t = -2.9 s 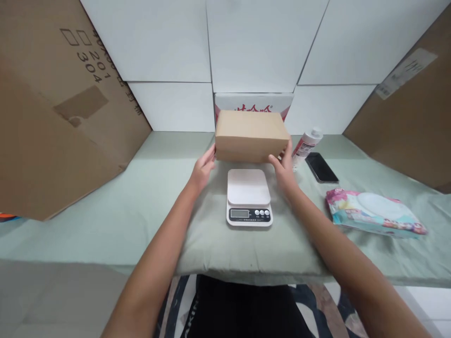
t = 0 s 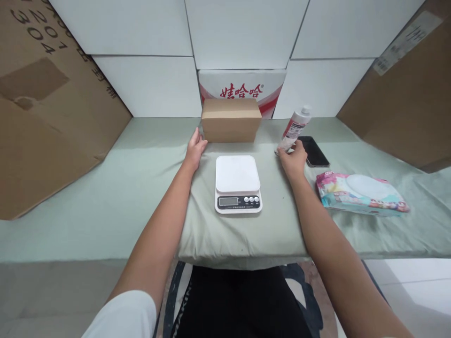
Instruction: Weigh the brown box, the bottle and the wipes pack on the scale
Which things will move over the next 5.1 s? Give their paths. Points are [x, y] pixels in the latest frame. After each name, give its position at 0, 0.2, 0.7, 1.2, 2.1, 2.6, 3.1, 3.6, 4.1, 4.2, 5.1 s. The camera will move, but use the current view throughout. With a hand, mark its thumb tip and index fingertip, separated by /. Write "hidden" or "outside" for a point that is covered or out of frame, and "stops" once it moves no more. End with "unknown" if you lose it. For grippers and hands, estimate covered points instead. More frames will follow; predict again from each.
white bottle with red label: [294, 130] [290, 127] [241, 149] [240, 149] [290, 130] stops
colorful wet wipes pack: [361, 192] [361, 192] [361, 192] [361, 192] [361, 192] [361, 192] [361, 192] [365, 196] [344, 182] [316, 171] [235, 165]
left hand: [209, 141]/[197, 128] [208, 141]/[196, 127] [208, 140]/[196, 128] [195, 135]/[186, 127] [192, 137]/[186, 129] [192, 137]/[185, 128] [194, 137]/[189, 129] [359, 222]/[327, 159] [333, 203]/[319, 152] [304, 196]/[293, 142] [208, 159]/[202, 140]
right hand: [279, 149]/[288, 142] [264, 149]/[271, 142] [236, 175]/[236, 163] [242, 166]/[248, 142] [275, 148]/[281, 141] [274, 149]/[283, 141] [323, 194]/[335, 167] [409, 197]/[387, 190] [382, 175]/[365, 167] [354, 162]/[339, 152] [267, 153]/[264, 139]

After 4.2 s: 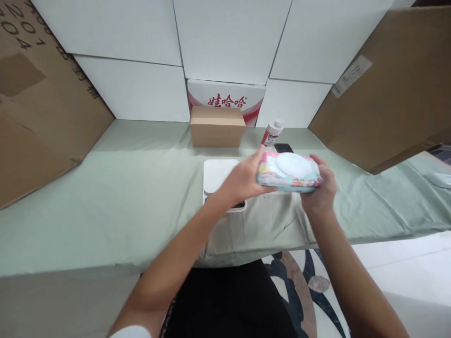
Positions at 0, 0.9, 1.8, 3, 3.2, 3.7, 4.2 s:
white bottle with red label: [271, 135] [271, 135] [271, 135] [271, 135] [270, 138] [244, 145] [229, 149]
colorful wet wipes pack: [289, 172] [222, 167] [221, 167] [322, 194] stops
left hand: [280, 193]/[272, 148] [198, 161]/[191, 144] [210, 189]/[200, 147] [299, 275]/[292, 263] [283, 295]/[275, 287] [254, 305]/[251, 289] unknown
right hand: [318, 165]/[308, 157] [251, 157]/[248, 145] [239, 165]/[237, 152] [302, 172]/[312, 158] [258, 150]/[268, 145] [225, 165]/[233, 155] [221, 169]/[228, 151]

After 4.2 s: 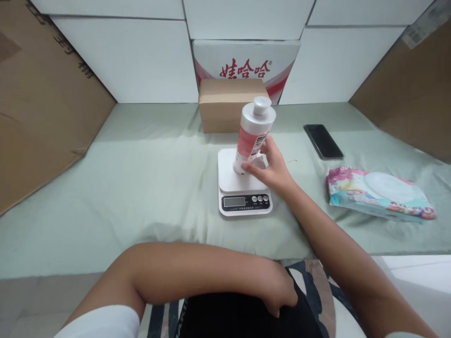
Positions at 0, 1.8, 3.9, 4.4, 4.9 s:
small brown cardboard box: [228, 104] [238, 98] [231, 106] stops
white bottle with red label: [252, 136] [308, 120] [308, 120] [305, 123] [266, 132]
right hand: [241, 163]/[249, 138] [268, 109]/[274, 95] [262, 110]/[263, 99] [286, 137]/[301, 128] [242, 165]/[246, 154]

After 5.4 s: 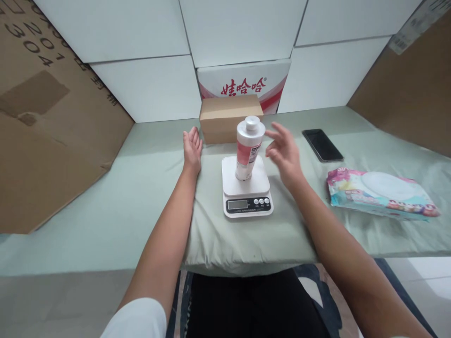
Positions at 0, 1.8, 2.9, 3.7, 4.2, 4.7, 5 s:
small brown cardboard box: [228, 117] [228, 117] [228, 117] [249, 147] [249, 152] [248, 140] [234, 118]
white bottle with red label: [248, 148] [306, 126] stops
left hand: [181, 131]/[195, 122] [183, 129]/[200, 123] [189, 127]/[202, 123] [197, 188]/[202, 173] [198, 192]/[202, 170] [199, 177]/[205, 157] [196, 127]/[207, 125]
right hand: [266, 152]/[265, 129] [291, 138]/[320, 119] [260, 133]/[263, 120] [280, 178]/[304, 146] [286, 177]/[304, 149] [290, 163]/[303, 131] [266, 122]/[269, 107]

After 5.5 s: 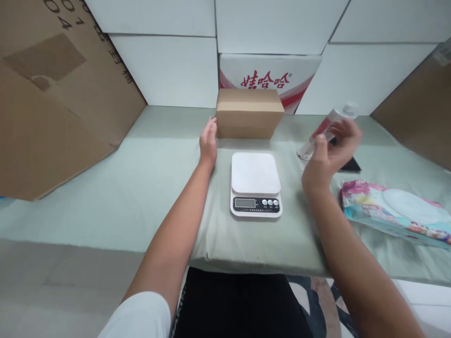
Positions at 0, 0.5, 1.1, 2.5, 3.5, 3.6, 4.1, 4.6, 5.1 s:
white bottle with red label: [326, 129] [328, 130] [268, 142] [335, 133] [341, 134] stops
colorful wet wipes pack: [398, 211] [398, 211] [398, 211] [398, 211] [404, 215] [402, 215] [270, 158] [258, 163] [258, 163]
left hand: [214, 122]/[219, 117] [220, 124]/[223, 121] [218, 124]/[223, 121] [213, 122]/[220, 121] [389, 235]/[369, 175] [380, 232]/[370, 176] [253, 185]/[244, 136] [237, 187]/[235, 140] [239, 192]/[233, 139]
right hand: [316, 136]/[338, 118] [299, 143]/[315, 137] [253, 170]/[256, 151] [310, 147]/[329, 140] outside/[434, 202] outside/[430, 202] [321, 140]/[298, 138] [298, 153]/[287, 146] [281, 163]/[281, 144]

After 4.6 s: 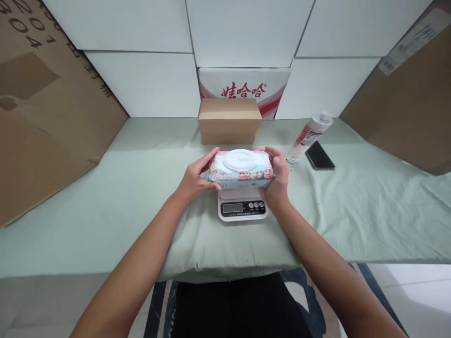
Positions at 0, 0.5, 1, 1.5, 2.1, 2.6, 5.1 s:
colorful wet wipes pack: [241, 168] [241, 168] [252, 171] [342, 191] stops
left hand: [222, 193]/[218, 148] [225, 198]/[216, 147] [240, 194]/[230, 145] [330, 206]/[326, 166] [200, 132]/[190, 126] [211, 137]/[202, 125] [192, 128]/[198, 121]
right hand: [275, 156]/[266, 150] [261, 167]/[260, 149] [280, 167]/[274, 151] [371, 188]/[362, 179] [286, 157]/[284, 147] [252, 126]/[255, 117] [290, 131]/[297, 113]

